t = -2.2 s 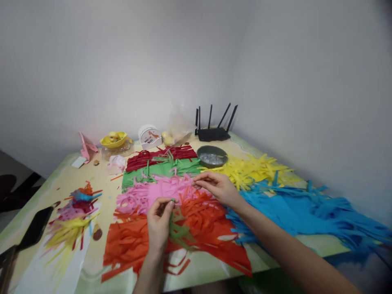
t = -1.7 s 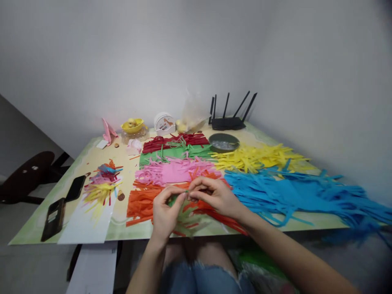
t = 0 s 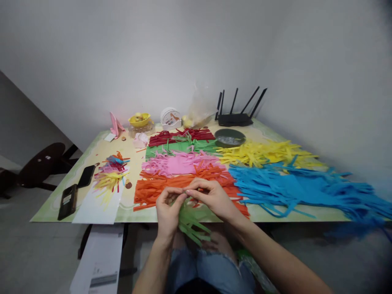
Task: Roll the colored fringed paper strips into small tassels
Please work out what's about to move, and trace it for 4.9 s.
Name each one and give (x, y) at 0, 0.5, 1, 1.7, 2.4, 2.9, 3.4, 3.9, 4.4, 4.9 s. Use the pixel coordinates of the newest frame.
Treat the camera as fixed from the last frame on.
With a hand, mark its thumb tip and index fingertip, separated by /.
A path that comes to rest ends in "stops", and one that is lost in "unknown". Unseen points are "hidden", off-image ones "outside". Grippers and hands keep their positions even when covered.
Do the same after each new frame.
green fringed paper tassel: (191, 219) (179, 206) (109, 209) (100, 173) (102, 179) stops
dark smartphone with patterned case: (68, 202) (68, 202) (68, 202) (68, 202) (57, 206) (46, 211) (59, 198) (55, 217) stops
orange fringed paper sheet: hidden hidden hidden hidden hidden hidden hidden (179, 189) (182, 185) (116, 177)
left hand: (186, 194)/(182, 194) (172, 198)/(172, 198) (103, 199)/(105, 193) (113, 177)/(115, 167) unknown
right hand: (186, 193)/(186, 195) (184, 185)/(184, 189) (171, 196)/(167, 189) (173, 197)/(170, 199) (204, 190)/(200, 189) (196, 193)/(196, 195) (196, 189)/(198, 193) (192, 179)/(193, 181) (185, 198)/(178, 190) unknown

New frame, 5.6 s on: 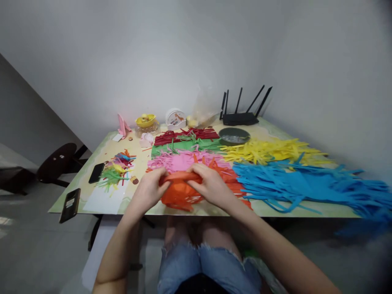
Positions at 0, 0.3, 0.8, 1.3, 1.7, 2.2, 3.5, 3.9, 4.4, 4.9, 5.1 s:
orange fringed paper sheet: (181, 185) (185, 181) (186, 182) (188, 179) (187, 181) (186, 181) (193, 181) (189, 182) (193, 180) (192, 185) (192, 185)
left hand: (167, 183)/(165, 185) (177, 184)/(167, 182) (177, 173)/(164, 174) (173, 177)/(174, 172) (163, 185)/(172, 189) (180, 188)/(181, 182) (185, 181)/(176, 189) (179, 183)/(176, 184) (183, 182)/(175, 185) (171, 188)/(175, 195) (167, 189)/(172, 190)
right hand: (190, 180)/(187, 179) (197, 182)/(203, 179) (197, 177)/(206, 173) (203, 173)/(206, 175) (219, 180)/(212, 183) (200, 185)/(204, 193) (220, 177)/(209, 175) (205, 179)/(210, 183) (211, 178)/(212, 180) (222, 186)/(218, 190) (220, 187)/(217, 188)

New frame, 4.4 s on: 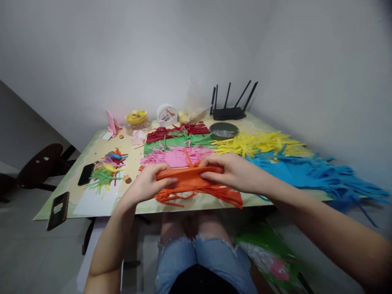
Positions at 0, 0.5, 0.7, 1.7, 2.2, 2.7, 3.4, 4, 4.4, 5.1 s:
orange fringed paper sheet: (186, 177) (186, 182) (185, 182) (185, 191) (186, 192) (185, 186) (185, 187) (186, 188) (187, 191) (190, 181)
left hand: (176, 180)/(168, 184) (164, 187)/(168, 194) (160, 188)/(165, 189) (175, 200)/(174, 197) (181, 195)/(178, 207) (167, 191)/(173, 194) (171, 192)/(171, 188) (170, 191)/(174, 190) (171, 201)/(178, 207) (185, 185)/(190, 181)
right hand: (204, 174)/(205, 176) (215, 182)/(211, 187) (212, 183)/(210, 184) (203, 188)/(199, 188) (199, 192)/(201, 194) (202, 185)/(201, 188) (205, 188)/(197, 184) (202, 184)/(199, 186) (206, 190)/(200, 195) (197, 183)/(191, 184)

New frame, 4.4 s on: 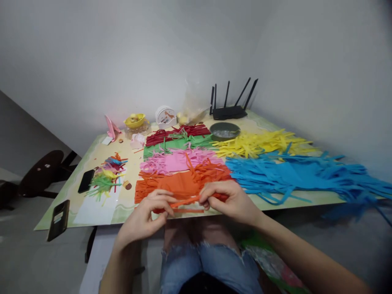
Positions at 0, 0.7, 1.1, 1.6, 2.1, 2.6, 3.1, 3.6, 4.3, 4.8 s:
orange fringed paper sheet: (187, 201) (194, 186) (204, 181) (196, 159) (191, 155) (191, 156) (187, 178) (179, 215) (171, 224) (171, 218)
left hand: (170, 212)/(179, 218) (185, 194)/(190, 189) (183, 179)/(189, 175) (183, 151)/(184, 152) (175, 150)/(177, 153) (182, 150)/(182, 152) (185, 169)/(188, 167) (178, 190)/(178, 191) (175, 197)/(175, 198) (172, 198)/(173, 196)
right hand: (207, 200)/(201, 206) (197, 192)/(192, 193) (192, 181)/(189, 183) (189, 152)/(187, 153) (215, 128)/(218, 125) (206, 132)/(205, 132) (189, 168)/(188, 167) (180, 187)/(179, 187) (175, 194)/(176, 194) (174, 198)/(175, 196)

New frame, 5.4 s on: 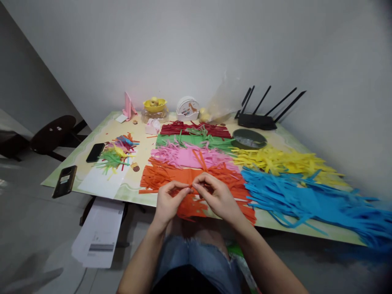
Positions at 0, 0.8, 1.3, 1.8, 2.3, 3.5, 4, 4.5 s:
orange fringed paper sheet: (190, 204) (86, 180) (100, 171) stops
blue fringed paper sheet: hidden hidden (310, 189) (342, 190) (339, 190) (267, 141) (214, 129) (204, 171)
left hand: (189, 189)/(188, 188) (106, 175)/(110, 171) (154, 164)/(156, 159) (343, 208)/(345, 204) (333, 200)/(330, 198) (252, 127)/(251, 132) (207, 151)/(205, 155) (194, 170)/(189, 174)
right hand: (194, 185)/(194, 189) (196, 196)/(194, 191) (348, 207)/(335, 205) (351, 204)/(352, 204) (353, 197)/(350, 194) (347, 182)/(345, 182) (303, 174)/(300, 161) (220, 172)/(226, 173)

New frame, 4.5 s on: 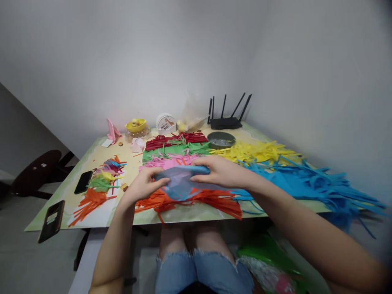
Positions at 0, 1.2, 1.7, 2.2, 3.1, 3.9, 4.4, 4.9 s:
blue fringed paper sheet: (181, 180) (181, 173) (182, 181) (182, 181) (183, 183) (184, 182) (187, 191) (187, 192)
left hand: (169, 180)/(167, 185) (163, 169)/(163, 172) (152, 186)/(161, 189) (165, 191)/(168, 190) (175, 185)/(172, 183) (174, 183)/(163, 186) (164, 193)/(169, 199) (170, 202)/(170, 207)
right hand: (190, 178)/(196, 177) (196, 169)/(195, 166) (215, 178)/(205, 180) (191, 180)/(183, 165) (191, 180)/(200, 185) (196, 181)/(206, 183) (212, 190)/(210, 195) (209, 192)/(210, 198)

